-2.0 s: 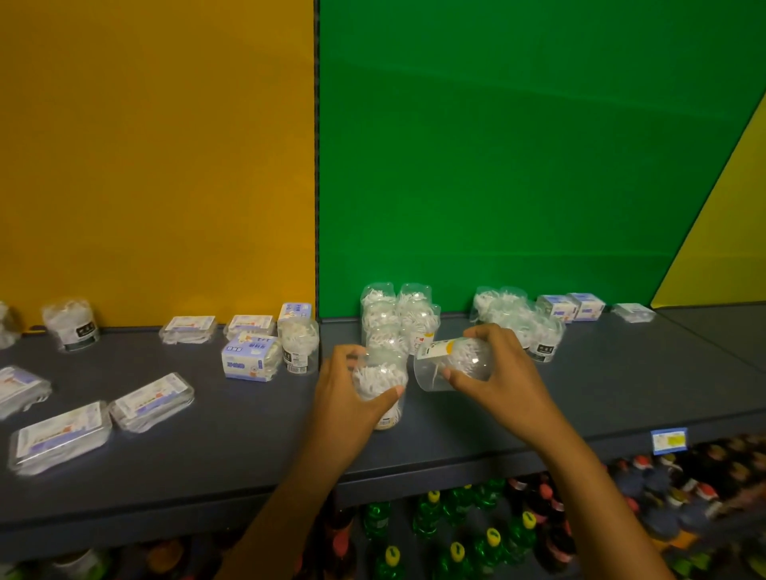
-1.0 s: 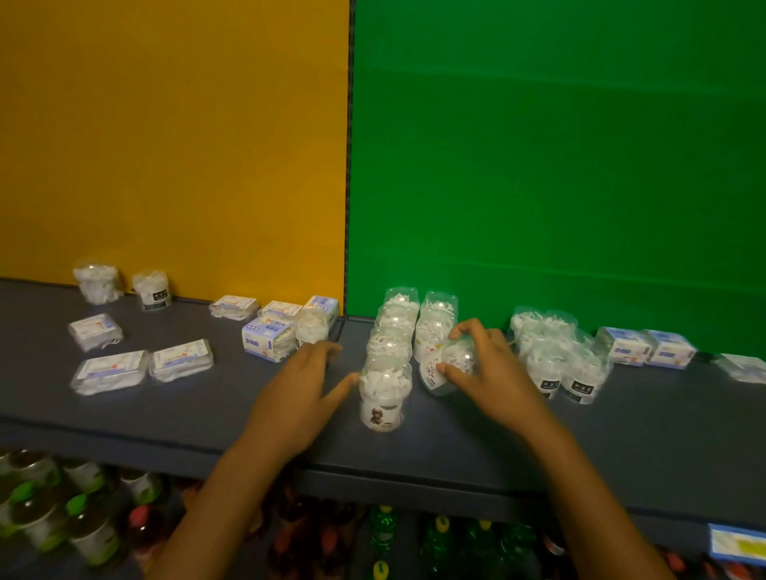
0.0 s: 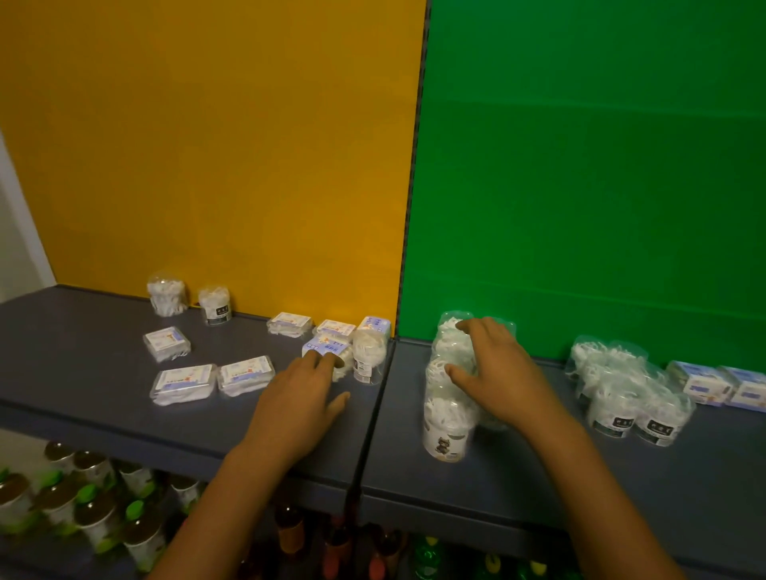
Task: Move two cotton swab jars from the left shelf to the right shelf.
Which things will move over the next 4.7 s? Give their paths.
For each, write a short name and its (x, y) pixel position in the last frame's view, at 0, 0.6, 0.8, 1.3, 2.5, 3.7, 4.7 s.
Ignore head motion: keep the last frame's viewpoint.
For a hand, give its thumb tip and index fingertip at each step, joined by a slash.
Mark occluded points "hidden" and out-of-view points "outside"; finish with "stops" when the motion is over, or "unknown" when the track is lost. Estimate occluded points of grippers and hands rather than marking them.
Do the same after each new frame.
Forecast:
cotton swab jar with bear label: (168, 297) (168, 297) (168, 297) (168, 297) (161, 295) (150, 267) (239, 364)
cotton swab jar with black label: (215, 305) (215, 305) (215, 305) (215, 305) (215, 304) (221, 298) (359, 429)
left hand: (352, 385)/(344, 352) (149, 363)/(149, 333) (89, 359)/(88, 333) (85, 306)/(83, 287) (154, 298)/(154, 264) (144, 259)/(144, 232) (228, 369)/(229, 309)
right hand: (445, 362)/(457, 322) (228, 350)/(254, 318) (172, 343)/(205, 312) (159, 298)/(177, 278) (189, 289)/(207, 275) (189, 284)/(212, 268) (305, 407)/(364, 376)

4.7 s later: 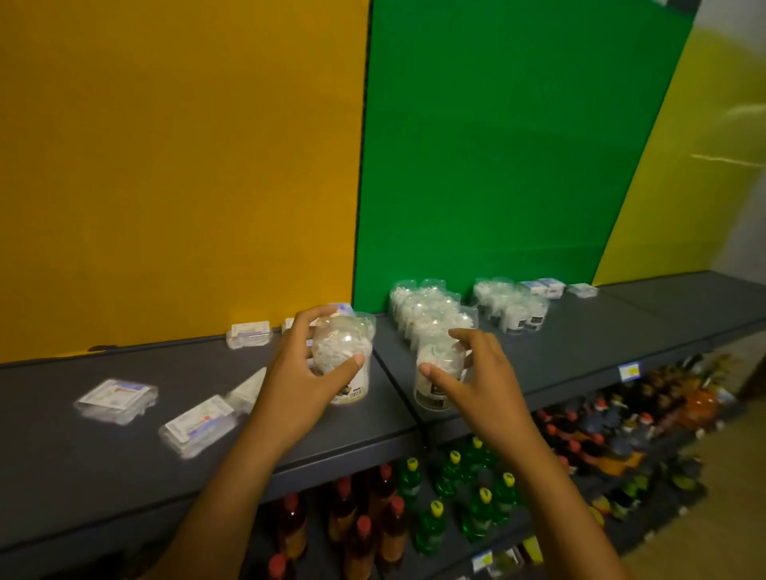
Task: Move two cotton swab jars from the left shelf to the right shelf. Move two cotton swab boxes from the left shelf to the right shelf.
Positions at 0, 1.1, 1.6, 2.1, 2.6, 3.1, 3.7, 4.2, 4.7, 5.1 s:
cotton swab jar with bear label: (342, 358) (469, 278) (491, 300) (488, 339) (485, 348) hidden hidden (480, 350) stops
cotton swab jar with black label: (438, 373) (520, 296) (523, 296) (524, 318) (529, 319) (546, 318) (539, 324) stops
left hand: (360, 359)/(339, 309) (485, 273)/(458, 249) (513, 295)/(491, 263) (516, 331)/(492, 304) (516, 340)/(489, 313) (531, 311)/(511, 293) (529, 315)/(514, 298) (504, 324)/(487, 304) (424, 401)/(398, 379) (325, 426)/(296, 400)
right hand: (425, 364)/(450, 328) (514, 287)/(529, 270) (523, 289)/(528, 270) (526, 310)/(525, 290) (530, 311)/(532, 292) (548, 313)/(549, 294) (545, 322)/(540, 301) (527, 312)/(515, 293) (456, 372)/(438, 341) (362, 381)/(347, 349)

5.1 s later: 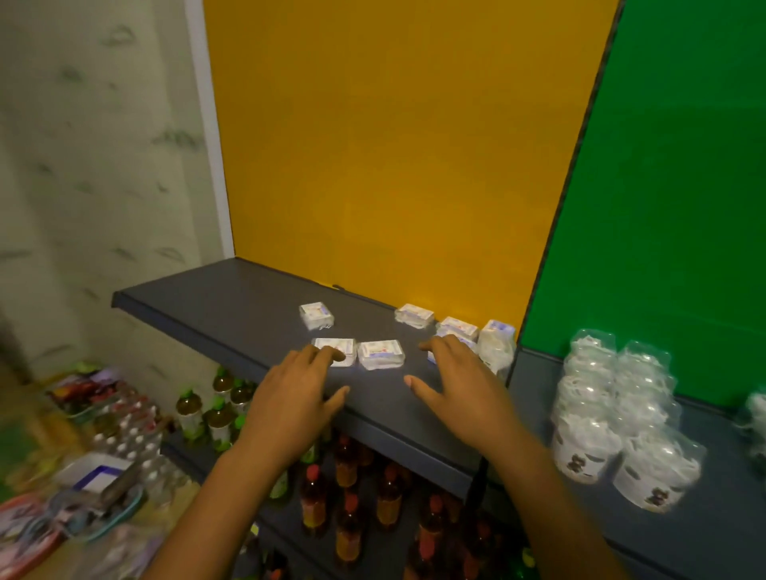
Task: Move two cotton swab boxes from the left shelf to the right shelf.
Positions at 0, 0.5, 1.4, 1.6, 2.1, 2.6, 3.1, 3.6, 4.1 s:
flat clear cotton swab box: (335, 350) (335, 350) (332, 337) (327, 319) (309, 318) (366, 324) (488, 414) outside outside
flat clear cotton swab box: (381, 354) (381, 354) (381, 353) (384, 356) (383, 358) (462, 354) (640, 480) outside outside
left hand: (351, 383)/(347, 351) (334, 340)/(329, 315) (329, 349)/(329, 313) (321, 337)/(324, 298) (305, 335)/(305, 297) (356, 343)/(358, 302) (472, 439)/(479, 379) outside/(752, 552) outside
right hand: (405, 373)/(418, 342) (376, 334)/(385, 309) (385, 345)/(390, 322) (383, 357)/(385, 324) (371, 364)/(383, 330) (452, 372)/(464, 331) (635, 526)/(671, 465) outside outside

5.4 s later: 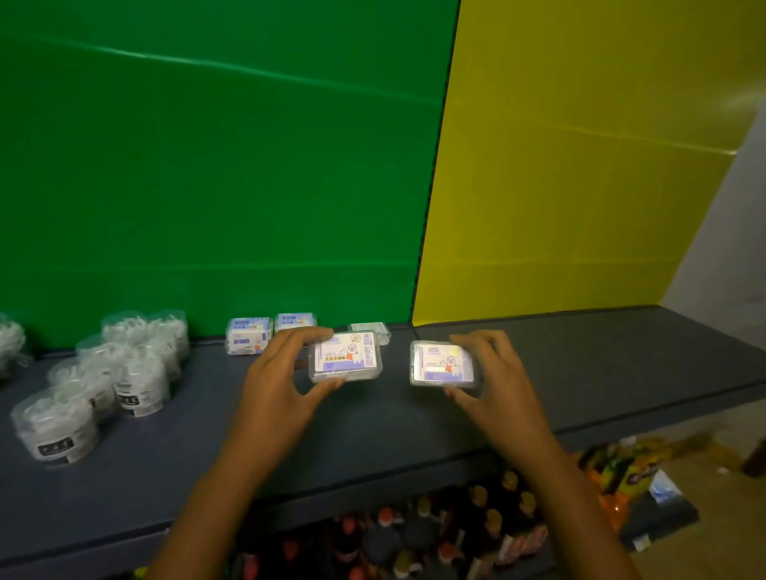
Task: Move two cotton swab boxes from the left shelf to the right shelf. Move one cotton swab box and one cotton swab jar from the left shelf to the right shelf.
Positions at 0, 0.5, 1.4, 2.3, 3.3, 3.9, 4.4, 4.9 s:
flat clear cotton swab box: (345, 356) (368, 347) (379, 339) (374, 348) stops
flat clear cotton swab box: (442, 364) (443, 347) (408, 331) stops
left hand: (340, 380)/(330, 337) (369, 367)/(359, 330) (382, 349)/(373, 319) (375, 355)/(366, 328) (359, 368)/(331, 344) (214, 488)/(149, 456) unknown
right hand: (446, 388)/(452, 339) (449, 364)/(452, 326) (414, 339)/(413, 315) (408, 317)/(411, 302) (414, 347)/(412, 323) (298, 431)/(291, 377) outside unknown

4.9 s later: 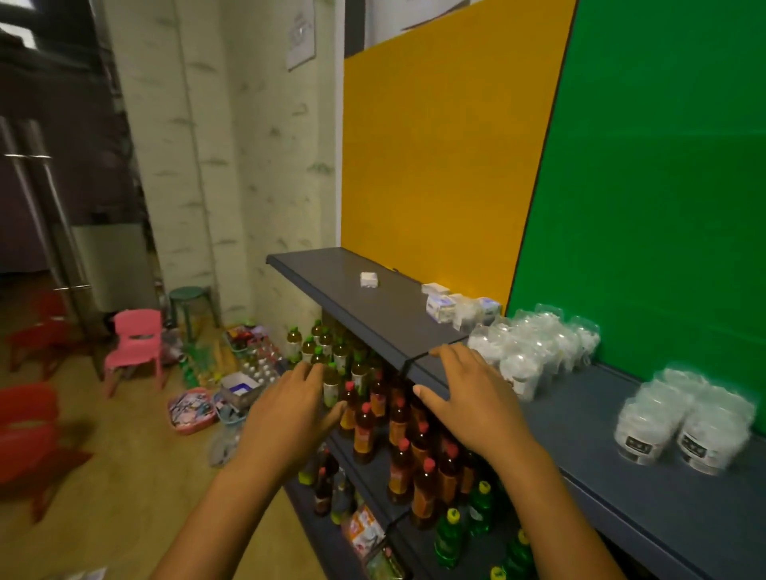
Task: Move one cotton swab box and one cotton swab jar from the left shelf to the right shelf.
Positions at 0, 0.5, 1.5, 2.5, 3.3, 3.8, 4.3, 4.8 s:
blue and white cotton swab box: (440, 307) (440, 307) (440, 307) (428, 287) (418, 267) (435, 305) (494, 370) (579, 367)
cotton swab jar with black label: (467, 313) (467, 313) (467, 313) (462, 314) (457, 292) (502, 346) (589, 438) (686, 441)
left hand: (351, 396)/(332, 367) (359, 313)/(347, 291) (421, 302)/(426, 284) (422, 296)/(424, 270) (409, 272)/(414, 255) (422, 299)/(441, 290) (479, 356)/(499, 354) (574, 350)/(584, 345)
right hand: (413, 380)/(430, 346) (412, 310)/(425, 291) (440, 295)/(458, 281) (445, 296)/(466, 289) (439, 279)/(462, 267) (474, 330)/(505, 314) (558, 415)/(599, 394) (660, 421)/(700, 399)

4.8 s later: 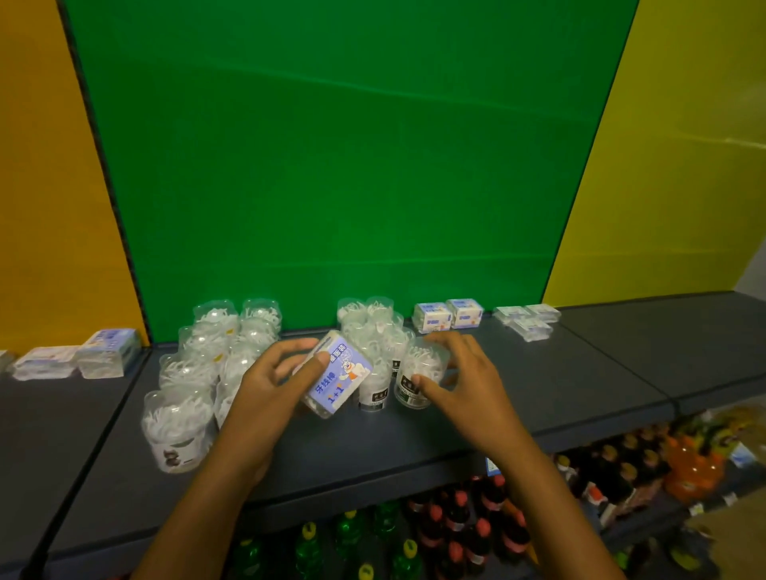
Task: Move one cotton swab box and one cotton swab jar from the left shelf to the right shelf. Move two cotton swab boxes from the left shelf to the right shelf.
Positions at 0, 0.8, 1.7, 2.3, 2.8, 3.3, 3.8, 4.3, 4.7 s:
blue and white cotton swab box: (334, 373) (378, 367) (480, 316) (460, 324) (458, 324) (454, 329) (454, 329) hidden hidden
left hand: (323, 359)/(322, 345) (369, 353)/(360, 346) (471, 305)/(461, 295) (452, 310)/(430, 313) (447, 309)/(423, 315) (451, 312)/(427, 294) (328, 420)/(281, 390) outside outside
right hand: (413, 374)/(423, 338) (412, 378)/(409, 347) (502, 327)/(501, 305) (487, 301)/(484, 288) (491, 300)/(485, 288) (482, 307)/(475, 290) (388, 380)/(377, 343) (148, 496)/(151, 425) outside

